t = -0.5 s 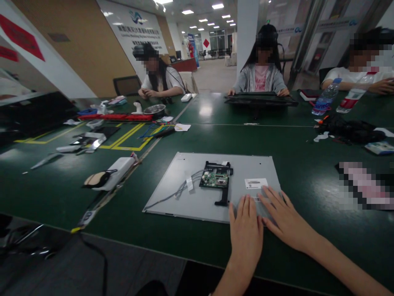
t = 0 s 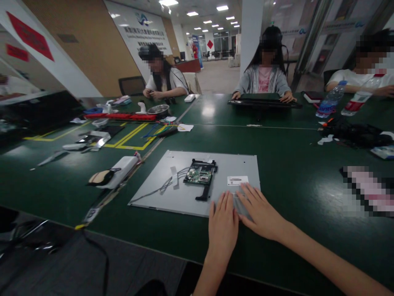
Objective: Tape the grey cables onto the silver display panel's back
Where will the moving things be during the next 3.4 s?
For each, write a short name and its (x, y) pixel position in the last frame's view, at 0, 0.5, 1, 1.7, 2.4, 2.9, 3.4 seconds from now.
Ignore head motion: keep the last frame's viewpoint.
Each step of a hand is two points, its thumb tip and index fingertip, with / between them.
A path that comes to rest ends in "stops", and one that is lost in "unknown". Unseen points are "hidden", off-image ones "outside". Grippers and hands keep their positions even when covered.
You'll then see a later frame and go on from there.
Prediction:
silver display panel: (200, 183) (190, 179) stops
green circuit board in black bracket: (200, 174) (190, 172) (189, 169) (181, 156) stops
grey cable bundle: (165, 184) (153, 182) (153, 182) (150, 171) (161, 161) stops
long white tape strip: (174, 177) (164, 174) (164, 174) (164, 174) hidden hidden (177, 141)
short white tape piece: (209, 161) (198, 159) stops
left hand: (232, 211)/(235, 195) (213, 194)/(215, 182) (200, 178)/(196, 168) (188, 161)/(187, 157) (163, 164)/(163, 157) (155, 151)/(157, 150) (177, 146)/(177, 145)
right hand: (241, 216)/(236, 194) (224, 210)/(223, 189) (218, 208)/(222, 186) unknown

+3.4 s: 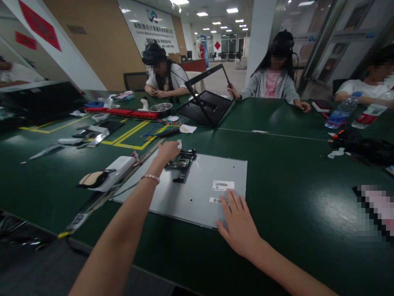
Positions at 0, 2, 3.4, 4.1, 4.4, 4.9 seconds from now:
silver display panel: (187, 185) (193, 191) (252, 221) (290, 232) (300, 244) (300, 244)
green circuit board in black bracket: (180, 162) (180, 162) (225, 187) (258, 193) (267, 200) (267, 200)
grey cable bundle: (160, 165) (160, 165) (190, 202) (224, 208) (233, 216) (233, 216)

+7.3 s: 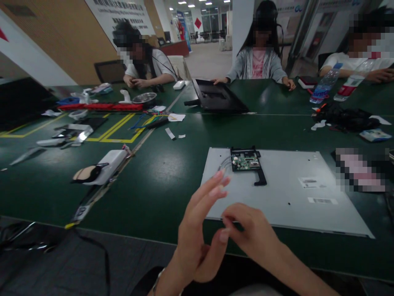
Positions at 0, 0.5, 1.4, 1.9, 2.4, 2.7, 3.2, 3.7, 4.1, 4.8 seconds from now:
silver display panel: (272, 187) (272, 187) (272, 184) (267, 182) stops
green circuit board in black bracket: (246, 161) (246, 161) (247, 161) (262, 171) (261, 171) (262, 172) stops
grey cable bundle: (223, 166) (223, 166) (210, 192) hidden hidden hidden (222, 194) (225, 188) stops
left hand: (230, 244)/(221, 203) (215, 184)/(227, 176) (240, 173)/(238, 155) (253, 185)/(252, 163) (253, 186)/(251, 164) (252, 188)/(251, 165) (245, 178)/(246, 159) (189, 136)/(180, 132) (183, 134)/(180, 137) (257, 155)/(256, 157)
right hand: (226, 219)/(221, 224) (220, 251)/(212, 213) (313, 180)/(312, 167) (311, 178)/(309, 165) (303, 176)/(300, 162) (274, 182)/(268, 157) (273, 186)/(267, 162) (272, 185)/(266, 162) (272, 185)/(267, 160) (273, 184)/(272, 155)

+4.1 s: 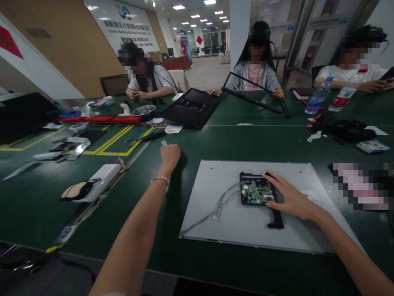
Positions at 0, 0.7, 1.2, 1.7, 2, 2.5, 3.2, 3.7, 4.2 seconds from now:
left hand: (180, 148)/(177, 150) (253, 171)/(253, 172) (259, 176)/(258, 178) (259, 176)/(261, 177) (259, 176)/(261, 177) (261, 177)/(263, 176) (209, 151)/(212, 147) (170, 150)/(170, 147) (180, 153)/(183, 151)
right hand: (269, 204)/(263, 176) (271, 203)/(269, 171) (269, 203)/(268, 171) (270, 203)/(267, 172) (269, 202)/(266, 172) (269, 203)/(264, 175) (271, 197)/(270, 171) stops

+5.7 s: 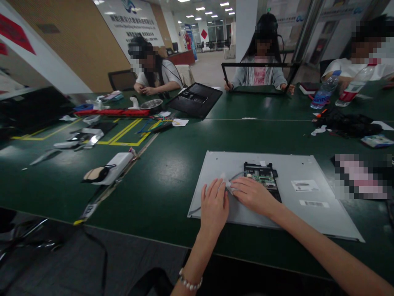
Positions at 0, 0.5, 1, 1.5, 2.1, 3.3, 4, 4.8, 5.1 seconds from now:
silver display panel: (265, 192) (265, 192) (265, 192) (265, 192) (265, 192) (265, 192) (237, 180) (210, 174) (201, 171)
green circuit board in black bracket: (261, 178) (261, 178) (261, 178) (261, 178) (261, 178) (261, 178) (238, 174) (209, 166) (200, 163)
grey cable bundle: (231, 180) (231, 181) (231, 181) (231, 181) (231, 181) (231, 181) (201, 186) (174, 177) (165, 174)
long white tape strip: (227, 183) (226, 180) (227, 182) (232, 187) (231, 183) (229, 183) (208, 178) (182, 169) (172, 167)
short white tape piece: (263, 164) (263, 164) (263, 164) (263, 164) (263, 164) (263, 164) (243, 159) (218, 154) (209, 151)
left hand: (225, 194)/(229, 183) (229, 197)/(233, 185) (229, 193)/(230, 183) (232, 191)/(230, 178) (231, 189)/(231, 177) (301, 235)/(304, 218) (289, 226)/(290, 210) (244, 212)/(248, 198) (230, 208)/(235, 193)
right hand: (236, 194)/(231, 195) (238, 199)/(232, 198) (238, 208)/(234, 205) (238, 208)/(237, 207) (237, 202)/(236, 204) unknown

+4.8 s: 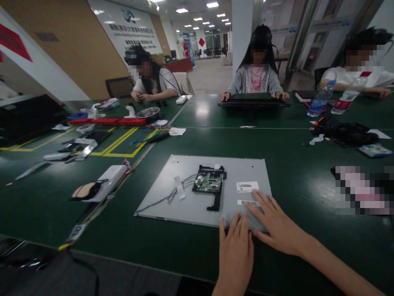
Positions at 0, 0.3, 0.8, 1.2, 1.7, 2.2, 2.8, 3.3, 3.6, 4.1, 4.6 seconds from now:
silver display panel: (209, 191) (200, 187) (191, 183) (185, 181) stops
green circuit board in black bracket: (209, 181) (199, 178) (189, 175) (185, 173) (184, 171) (178, 159) (176, 162) stops
grey cable bundle: (172, 194) (163, 191) (153, 188) (149, 186) (148, 187) (146, 177) (154, 167) stops
long white tape strip: (180, 187) (170, 185) (161, 181) (158, 179) (156, 177) (156, 177) (153, 169) (150, 163) (168, 142) (182, 145) (180, 146)
short white tape piece: (217, 167) (208, 164) (197, 162) (193, 160) (192, 160) hidden hidden hidden hidden hidden hidden
left hand: (247, 234)/(251, 218) (232, 229)/(237, 211) (217, 220)/(219, 203) (210, 216)/(213, 200) (194, 184)/(191, 171) (185, 168)/(182, 161) (157, 170)/(157, 162) (149, 163)/(151, 162) (165, 144)/(165, 145) (174, 147)/(170, 146) (155, 164)/(145, 159)
right hand: (256, 231)/(246, 204) (243, 228)/(233, 201) (226, 222)/(220, 196) (218, 218)/(215, 193) unknown

